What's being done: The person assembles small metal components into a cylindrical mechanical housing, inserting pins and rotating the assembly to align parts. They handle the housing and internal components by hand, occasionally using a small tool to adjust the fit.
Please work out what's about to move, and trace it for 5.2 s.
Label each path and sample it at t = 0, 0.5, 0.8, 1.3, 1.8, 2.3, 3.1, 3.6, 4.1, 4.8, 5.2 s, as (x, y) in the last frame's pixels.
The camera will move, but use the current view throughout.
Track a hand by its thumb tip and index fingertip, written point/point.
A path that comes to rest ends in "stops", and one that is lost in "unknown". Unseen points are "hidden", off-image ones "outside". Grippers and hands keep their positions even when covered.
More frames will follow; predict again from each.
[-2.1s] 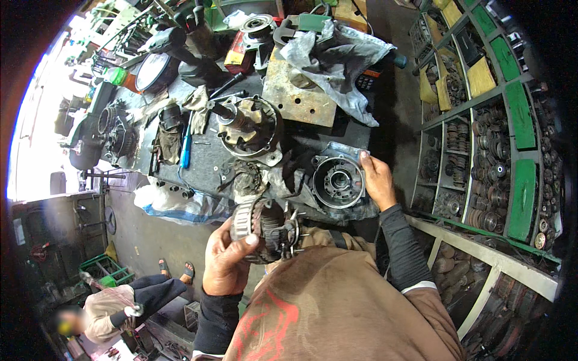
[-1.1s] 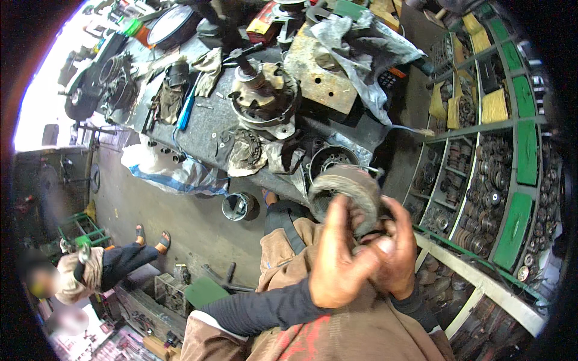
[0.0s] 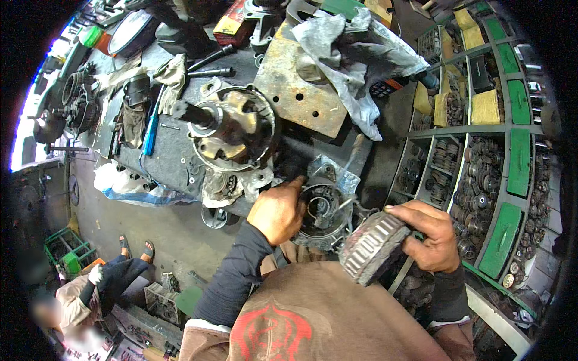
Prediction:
ring-shaped alternator stator with wires: (374, 246) (349, 239) (343, 243) (323, 222) (345, 235) (323, 226) (321, 222) (318, 223) (318, 224) (318, 219) (313, 220)
left hand: (298, 202)/(298, 179) (283, 222)/(283, 220) (324, 254)/(304, 218) (308, 240)/(296, 225) (281, 244)/(280, 235) (296, 228)/(285, 219) (296, 240)/(293, 229) (290, 241)/(291, 224) (291, 250)/(293, 225) (295, 237)/(287, 225) (289, 234)/(285, 223)
right hand: (404, 237)/(390, 207) (376, 230)/(361, 202) (360, 229)/(352, 213) (370, 246)/(368, 196) (366, 224)/(360, 195) (352, 213)/(343, 182) (344, 206)/(332, 177) stops

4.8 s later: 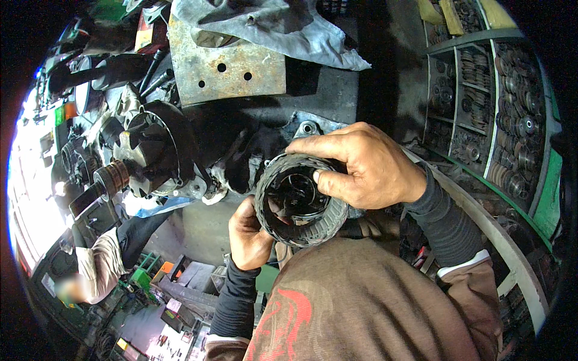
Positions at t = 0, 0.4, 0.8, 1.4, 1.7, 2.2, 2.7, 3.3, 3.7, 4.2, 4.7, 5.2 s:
ring-shaped alternator stator with wires: (301, 199) (299, 200) (299, 205) (301, 209) (296, 209) (291, 213) (295, 209) (299, 206) (311, 198) (318, 191) (302, 192) (298, 194)
left hand: (286, 220)/(275, 209) (283, 216)/(277, 205) (286, 211)/(277, 198) (289, 210)/(285, 201) (290, 216)/(290, 201) (285, 213)/(283, 194) (290, 224)/(287, 193) (281, 223)/(290, 199) (282, 224)/(299, 195) (289, 215)/(292, 205) (276, 217)/(273, 204) (304, 248)/(300, 238)
right hand: (323, 178)/(297, 147) (321, 179)/(294, 146) (320, 183)/(290, 152) (323, 189)/(294, 156) (320, 187)/(292, 155) (315, 195)/(288, 158) (320, 192)/(294, 155) (321, 192)/(298, 159) (327, 183)/(307, 151) (327, 176)/(305, 148) (319, 170)/(299, 144) (317, 174)/(294, 147)

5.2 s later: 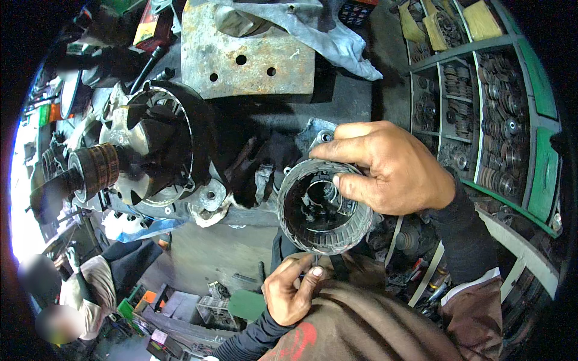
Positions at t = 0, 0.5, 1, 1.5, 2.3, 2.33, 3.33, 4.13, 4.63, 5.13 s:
ring-shaped alternator stator with wires: (325, 207) (330, 211) (331, 209) (337, 210) (336, 212) (336, 212) (333, 206) stops
left hand: (318, 270)/(312, 259) (340, 265)/(334, 262) (329, 266)/(331, 266) (334, 273)/(329, 267) (324, 246)/(317, 234) (321, 242)/(312, 231) (319, 258)/(319, 231) (323, 244)/(316, 219) (332, 270)/(321, 230) (346, 258)/(346, 229)

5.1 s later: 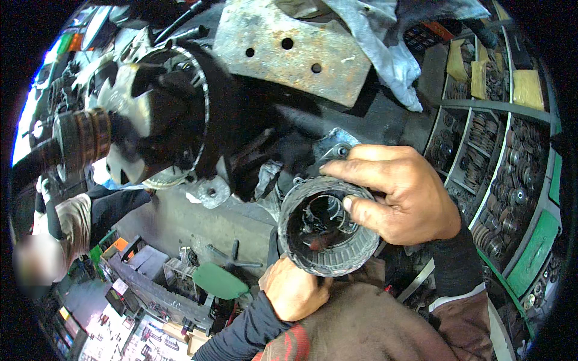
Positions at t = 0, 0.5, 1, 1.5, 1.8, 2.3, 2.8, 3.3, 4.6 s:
ring-shaped alternator stator with wires: (329, 227) (329, 226) (339, 194) (329, 202) (327, 210) (325, 232) (321, 210) (321, 220) (335, 241)
left hand: (325, 274)/(335, 247) (325, 269)/(308, 249) (331, 227)/(342, 225) (326, 231)/(336, 226) (326, 246)/(341, 245) (287, 249)/(278, 231) (285, 240)/(283, 226) (289, 244)/(288, 227) (352, 252)/(289, 205)
right hand: (353, 202)/(328, 169) (352, 205)/(333, 169) (354, 184)/(329, 157) (351, 190)/(325, 165) (346, 197)/(322, 168) (342, 202)/(316, 173) (340, 198)/(314, 177) (344, 207)/(320, 182) (353, 235)/(353, 207)

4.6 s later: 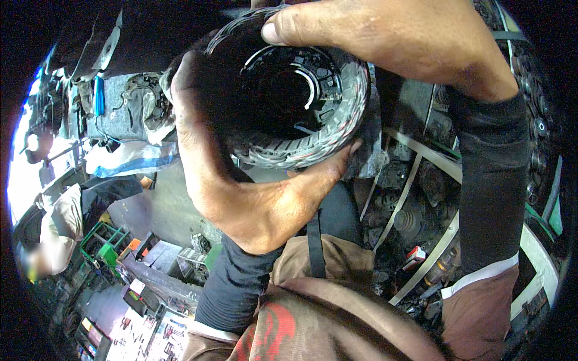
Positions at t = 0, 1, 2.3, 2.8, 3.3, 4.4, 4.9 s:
ring-shaped alternator stator with wires: (284, 90) (267, 103) (64, 187) hidden hidden hidden hidden
gray cylindrical alternator housing: (289, 90) (291, 92) (138, 149) (47, 246) hidden hidden hidden
left hand: (340, 144)/(198, 47) (361, 136)/(183, 85) (80, 246)/(96, 153) (48, 283)/(40, 186) (45, 254)/(46, 174) (40, 254)/(37, 187) (42, 261)/(37, 196)
right hand: (278, 20)/(290, 21) (325, 145)/(331, 57) (236, 259)/(79, 143) unknown

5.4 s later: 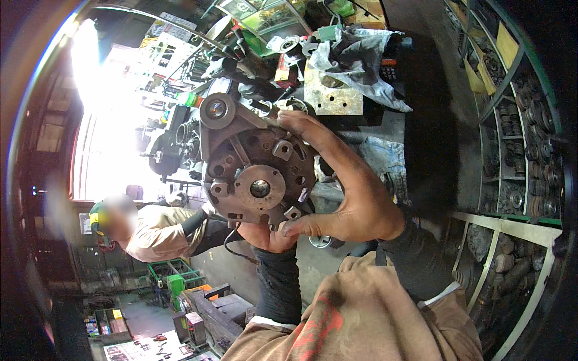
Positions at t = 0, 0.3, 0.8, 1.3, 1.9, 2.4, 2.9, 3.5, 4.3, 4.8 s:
ring-shaped alternator stator with wires: (263, 167) (292, 175) (334, 188) (363, 213) (366, 189) (381, 180) (390, 176) (381, 203) (370, 209) (370, 210)
gray cylindrical alternator housing: (257, 176) (266, 178) (364, 177) (363, 212) hidden hidden hidden (381, 202) (367, 204) (367, 201)
left hand: (237, 202)/(239, 180) (263, 209)/(238, 178) (366, 215)/(297, 166) (374, 235)/(342, 194) (382, 225)/(364, 165) (391, 220)/(378, 163) (400, 211)/(382, 158) (362, 236)/(375, 189) (377, 240)/(357, 194) (374, 232)/(358, 195)
right hand: (289, 233)/(290, 115) (297, 235)/(294, 123) (395, 187)/(374, 171) (389, 220)/(385, 199) (393, 202)/(387, 189) (400, 200)/(414, 194) (414, 192)/(418, 181) (396, 191)/(385, 184) (387, 245)/(385, 243) (387, 247)/(387, 240)

